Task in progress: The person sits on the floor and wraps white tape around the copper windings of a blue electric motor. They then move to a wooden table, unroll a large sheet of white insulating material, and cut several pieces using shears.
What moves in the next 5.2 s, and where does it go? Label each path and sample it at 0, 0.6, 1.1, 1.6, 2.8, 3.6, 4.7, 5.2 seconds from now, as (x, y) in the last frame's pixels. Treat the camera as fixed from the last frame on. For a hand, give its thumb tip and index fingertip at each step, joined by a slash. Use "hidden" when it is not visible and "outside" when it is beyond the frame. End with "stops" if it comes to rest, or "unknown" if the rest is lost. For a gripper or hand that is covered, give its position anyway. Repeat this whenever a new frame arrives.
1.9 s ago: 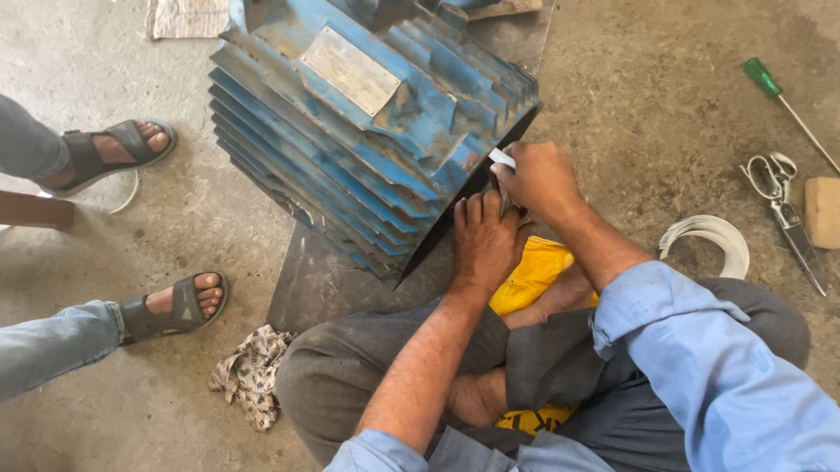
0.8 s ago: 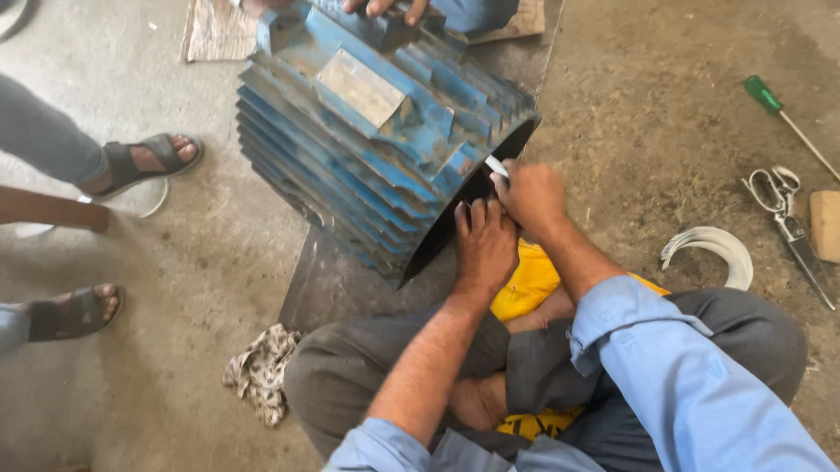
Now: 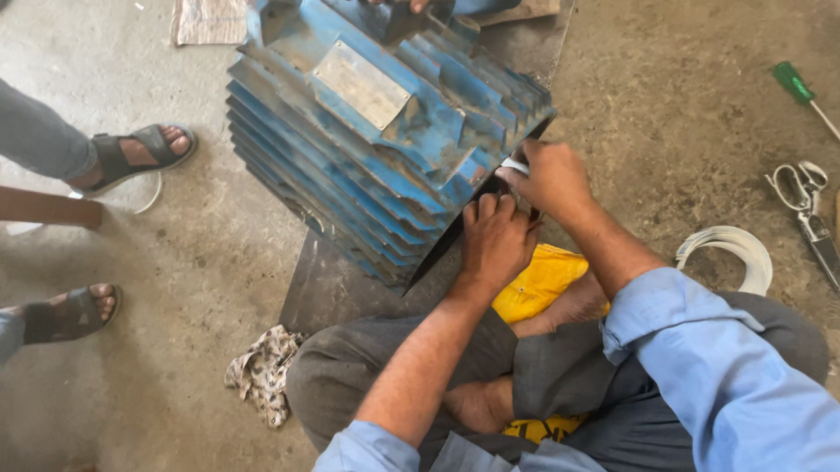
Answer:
white insulation strip: (518, 167) (551, 192) (551, 192) (551, 192) (526, 180) (580, 211) (514, 178) hidden
copper wire coil: hidden (522, 201) (521, 205) (521, 204) (517, 203) hidden (498, 210) (498, 207)
left hand: (538, 234)/(521, 226) (529, 238)/(516, 228) (530, 236)/(515, 223) (538, 237)/(520, 216) (531, 227)/(527, 222) (538, 231)/(531, 236) (544, 229)/(539, 239) (533, 223)/(527, 231)
right hand: (499, 176)/(520, 163) (523, 199)/(516, 186) (504, 189)/(539, 153) (532, 207)/(531, 180) (520, 191)/(538, 184) (515, 186)/(524, 181) (510, 181)/(518, 166) (504, 182)/(504, 171)

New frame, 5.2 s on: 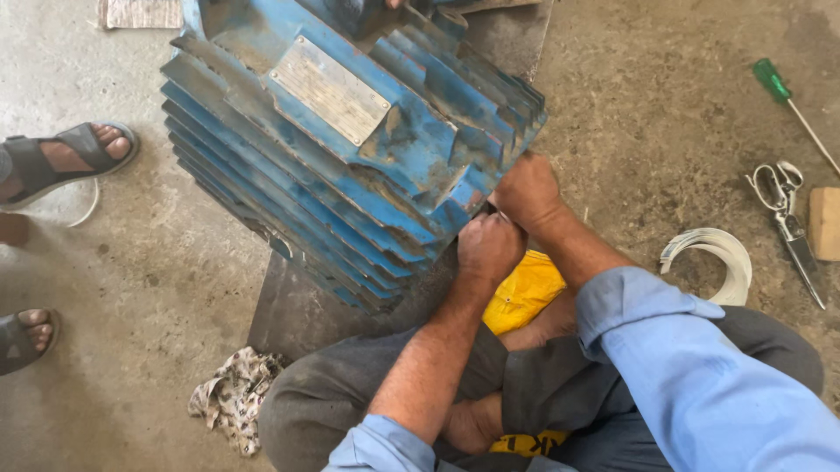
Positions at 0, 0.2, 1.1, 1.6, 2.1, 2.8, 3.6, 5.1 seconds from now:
copper wire coil: (482, 208) (481, 207) (482, 215) (465, 223) hidden hidden (464, 227) hidden
left hand: (519, 224)/(512, 233) (527, 227)/(516, 235) (531, 238)/(522, 247) (529, 228)/(515, 236) (520, 221)/(507, 232) (516, 217)/(504, 228) (528, 234)/(518, 245) (518, 221)/(505, 223)
right hand: (488, 182)/(488, 170) (488, 180)/(497, 172) (493, 186)/(503, 182) (485, 176)/(494, 166) (491, 183)/(497, 181) (493, 180)/(499, 179) (493, 184)/(498, 175) (481, 178)/(490, 163)

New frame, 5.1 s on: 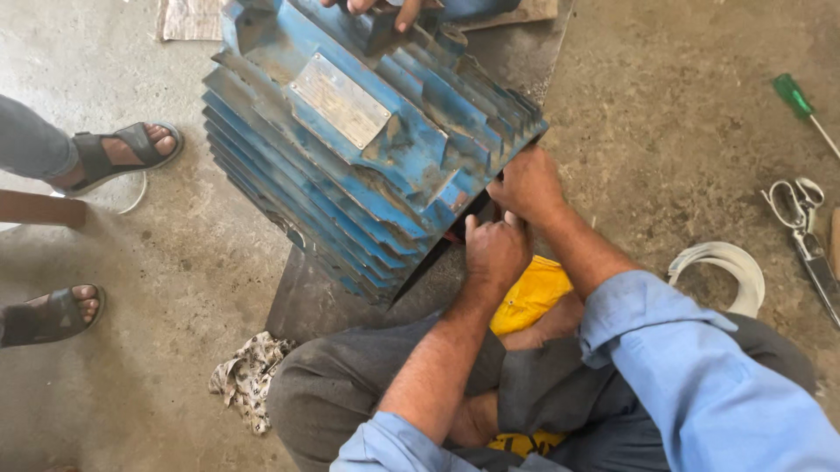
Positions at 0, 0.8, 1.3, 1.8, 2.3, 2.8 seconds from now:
copper wire coil: hidden (513, 221) (503, 198) (494, 195) (496, 197) (483, 235)
left hand: (524, 224)/(512, 226) (527, 257)/(506, 224) (484, 382)/(477, 367) (453, 233)/(445, 211) (445, 195)/(450, 199) (435, 227)/(440, 228)
right hand: (492, 182)/(501, 167) (537, 206)/(539, 211) (486, 258)/(485, 206) (501, 254)/(484, 206) (494, 246)/(491, 229) (487, 252)/(479, 232)

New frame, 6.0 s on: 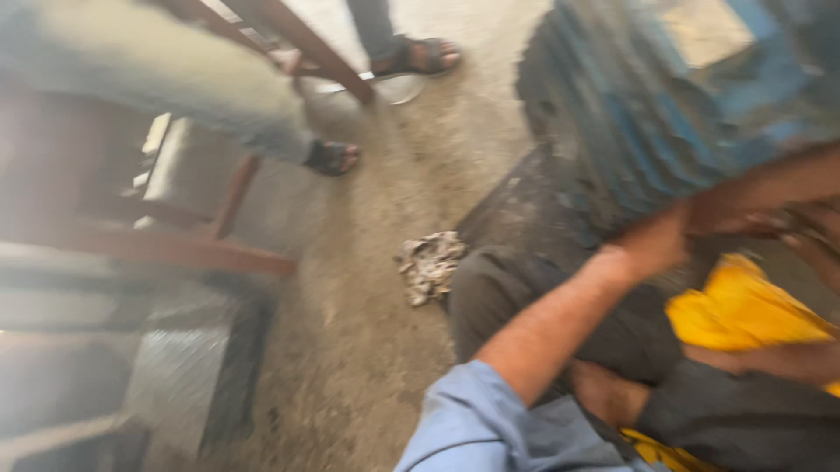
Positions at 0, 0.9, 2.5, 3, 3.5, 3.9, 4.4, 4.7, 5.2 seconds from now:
copper wire coil: hidden (763, 212) (763, 212) (763, 212) (763, 212) (763, 212) (777, 203) (777, 199) (776, 182)
left hand: (691, 239)/(703, 199) (691, 254)/(713, 224) unknown
right hand: (787, 242)/(785, 207) (810, 234)/(815, 235) unknown

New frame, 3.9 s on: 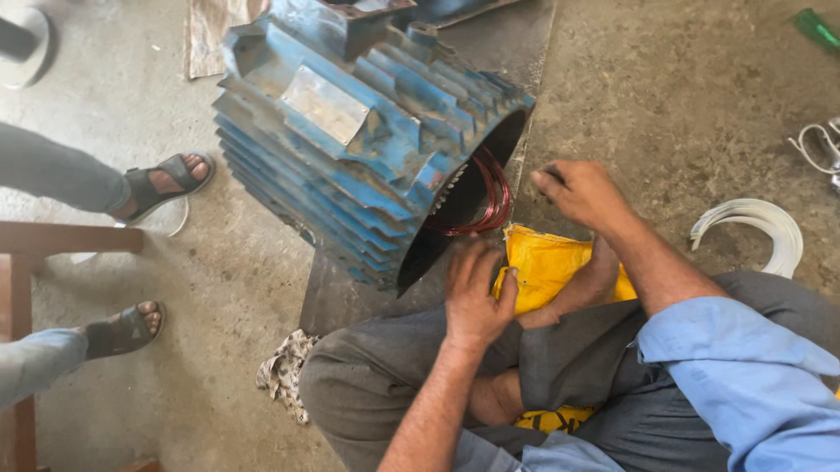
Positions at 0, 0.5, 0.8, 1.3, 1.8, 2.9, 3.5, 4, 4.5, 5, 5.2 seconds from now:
copper wire coil: (497, 210) (498, 187) (497, 184) (491, 170) hidden (499, 196) (498, 211) stops
left hand: (511, 273)/(499, 251) (511, 239)/(499, 207) (508, 239)/(495, 205) (511, 245)/(496, 199) (513, 245)/(491, 194) (507, 241)/(491, 205) (492, 254)/(484, 215) (490, 251)/(481, 216) (483, 257)/(474, 216) (493, 255)/(475, 209) (491, 267)/(476, 236)
right hand: (538, 179)/(545, 183) (496, 195)/(511, 198) (488, 185)/(506, 163) (486, 171)/(496, 147) (490, 165)/(505, 137) (499, 185)/(508, 189) (495, 181)/(508, 185) (519, 170)/(520, 181) (506, 194)/(505, 199) (524, 172)/(520, 192) (531, 163)/(531, 174)

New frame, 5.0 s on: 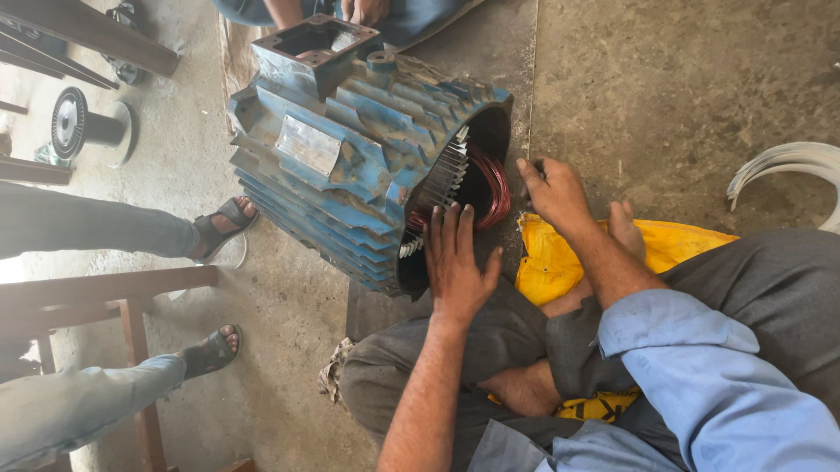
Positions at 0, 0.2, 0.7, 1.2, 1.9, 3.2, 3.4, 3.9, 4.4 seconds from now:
left hand: (496, 249)/(468, 209) (493, 262)/(472, 234) (483, 269)/(479, 264) (503, 280)/(494, 269) (460, 237)/(456, 218) (428, 208)/(430, 205) (445, 216)/(441, 211) (456, 217)/(453, 217) (460, 216)/(458, 215)
right hand: (521, 162)/(524, 182) (522, 153)/(529, 163) (495, 228)/(478, 213) (487, 228)/(480, 213) (483, 237)/(478, 221) (492, 242)/(475, 219) (506, 175)/(504, 153) (473, 169)/(477, 176) (476, 163)/(478, 175)

